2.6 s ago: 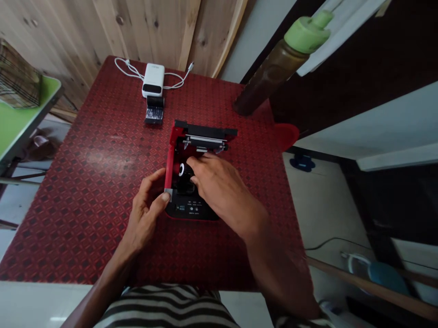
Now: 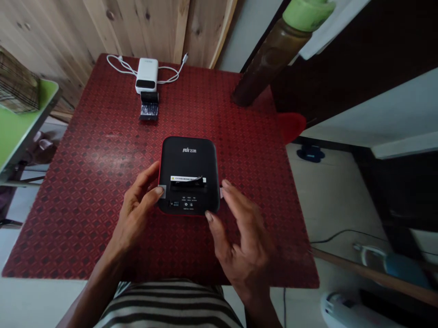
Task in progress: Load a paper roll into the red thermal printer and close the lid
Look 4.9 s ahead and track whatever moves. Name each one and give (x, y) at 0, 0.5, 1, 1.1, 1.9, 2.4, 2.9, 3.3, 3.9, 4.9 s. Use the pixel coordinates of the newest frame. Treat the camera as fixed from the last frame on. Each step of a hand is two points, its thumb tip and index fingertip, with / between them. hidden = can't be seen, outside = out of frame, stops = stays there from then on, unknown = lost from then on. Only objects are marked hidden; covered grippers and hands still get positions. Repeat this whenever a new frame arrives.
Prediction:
black paper roll with white core: hidden hidden hidden hidden (179, 170) (188, 171) (239, 154) (225, 164) stops
black paper roll with white core: (222, 193) (222, 193) (222, 193) (222, 193) (222, 193) (222, 193) (222, 193) (222, 193) (222, 195) (180, 168)
left hand: (164, 184)/(162, 163) (165, 190)/(162, 168) (165, 188)/(163, 168) (165, 188)/(162, 167) (162, 192)/(160, 169) stops
right hand: (206, 213)/(216, 188) (200, 218)/(229, 195) (200, 218)/(230, 194) (199, 218)/(230, 195) (184, 170)/(174, 174) (196, 172)/(188, 171) (225, 157)/(235, 153) (216, 170)/(222, 160) (219, 200)/(211, 188) (186, 171)/(177, 175)

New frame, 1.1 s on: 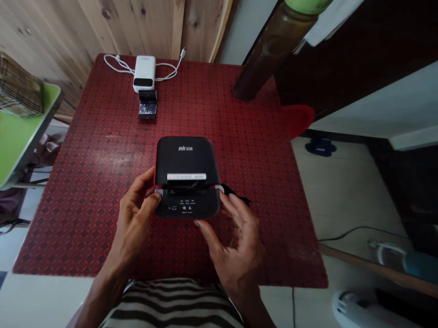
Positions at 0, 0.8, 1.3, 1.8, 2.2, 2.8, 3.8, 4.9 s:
black paper roll with white core: hidden (177, 168) (182, 169) (239, 150) (225, 160) stops
black paper roll with white core: (221, 190) (221, 190) (221, 190) (221, 190) (221, 190) (222, 193) (178, 167) (177, 175)
left hand: (162, 187)/(160, 166) (160, 191)/(158, 168) (160, 191)/(158, 167) (158, 191)/(158, 167) (158, 191)/(156, 167) (157, 192)/(157, 168) (158, 192)/(158, 169) (147, 157)/(148, 137)
right hand: (198, 216)/(229, 193) (183, 168)/(172, 172) (193, 170)/(185, 169) (225, 153)/(235, 150) (217, 167)/(222, 157) (220, 198)/(211, 186) (185, 169)/(177, 173) (191, 187)/(187, 200)

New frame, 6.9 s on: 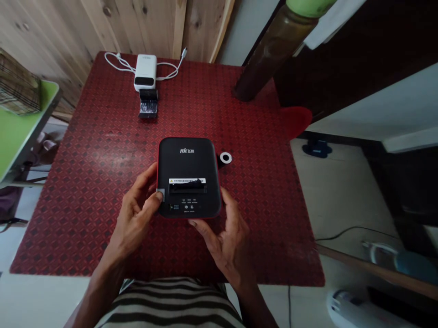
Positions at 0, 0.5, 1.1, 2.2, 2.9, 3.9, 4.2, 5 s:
black paper roll with white core: (224, 159) (224, 159) (224, 159) (224, 159) (224, 159) (180, 169) stops
black paper roll with white core: hidden (187, 164) (184, 165) (262, 185) (224, 198) stops
left hand: (165, 187)/(162, 163) (163, 188)/(160, 163) (161, 189)/(159, 164) (160, 188)/(159, 165) (160, 188)/(159, 165) (161, 189)/(161, 167) (161, 190)/(160, 167) (158, 144)/(157, 121)
right hand: (191, 217)/(215, 185) (206, 217)/(217, 183) (201, 164)/(192, 164) (242, 192)/(247, 182) (241, 183)/(235, 173) (191, 168)/(182, 173) (191, 164)/(178, 171) (196, 187)/(185, 191)

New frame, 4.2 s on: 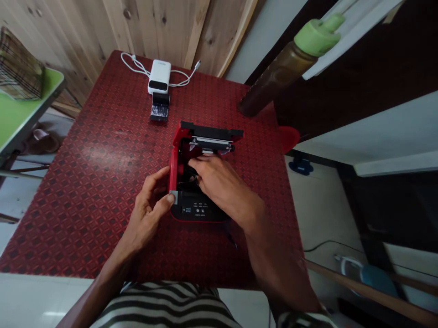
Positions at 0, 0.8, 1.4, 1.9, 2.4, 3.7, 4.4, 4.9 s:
black paper roll with white core: (192, 171) (199, 174) hidden hidden hidden (192, 172) (272, 164) (232, 172)
left hand: (175, 192)/(172, 170) (183, 148)/(181, 125) (182, 182)/(173, 159) (184, 183)/(176, 160) (177, 192)/(172, 168) (177, 194)/(172, 169) (174, 192)/(170, 167) (172, 192)/(170, 168)
right hand: (200, 169)/(186, 174) (210, 191)/(199, 195) (212, 202)/(200, 203) (211, 203)/(201, 198) (226, 221)/(242, 199) (194, 171)/(187, 175) (252, 167)/(262, 158) (219, 174)/(223, 168)

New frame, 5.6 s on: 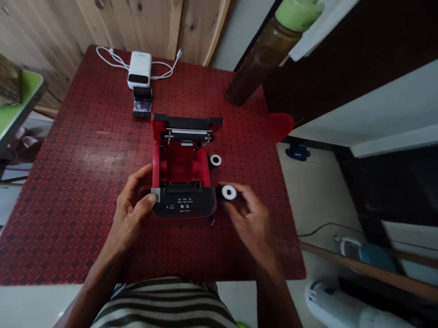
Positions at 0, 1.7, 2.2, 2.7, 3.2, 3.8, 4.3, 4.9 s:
black paper roll with white core: (229, 195) (179, 172) hidden hidden hidden hidden (180, 177) (174, 172)
left hand: (156, 190)/(154, 166) (141, 109)/(159, 112) (161, 176)/(152, 152) (161, 178)/(155, 155) (159, 191)/(155, 165) (161, 189)/(158, 166) (157, 194)/(155, 169) (156, 194)/(155, 169)
right hand: (224, 198)/(221, 186) (195, 182)/(188, 196) (195, 196)/(189, 198) (193, 197)/(186, 192) (200, 216)/(216, 192) (200, 220)/(221, 195) (218, 197)/(213, 183) (177, 171)/(169, 176)

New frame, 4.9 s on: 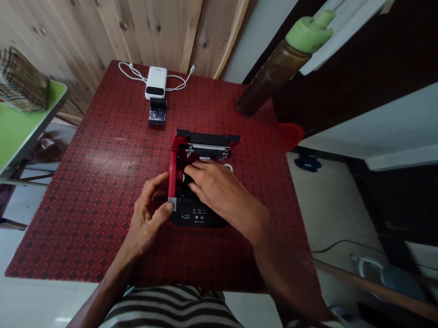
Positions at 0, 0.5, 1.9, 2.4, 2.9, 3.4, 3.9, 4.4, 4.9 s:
black paper roll with white core: (229, 168) (229, 168) (286, 194) (190, 175) (191, 176) (192, 178) (196, 188) hidden hidden
black paper roll with white core: (188, 179) hidden (231, 206) hidden hidden hidden hidden hidden hidden
left hand: (174, 199)/(172, 175) (174, 198)/(172, 174) (174, 198)/(172, 174) (173, 198)/(172, 175) (173, 198)/(171, 175) (172, 198)/(171, 176) (176, 150)/(180, 150) (182, 187)/(175, 165) (179, 188)/(173, 166)

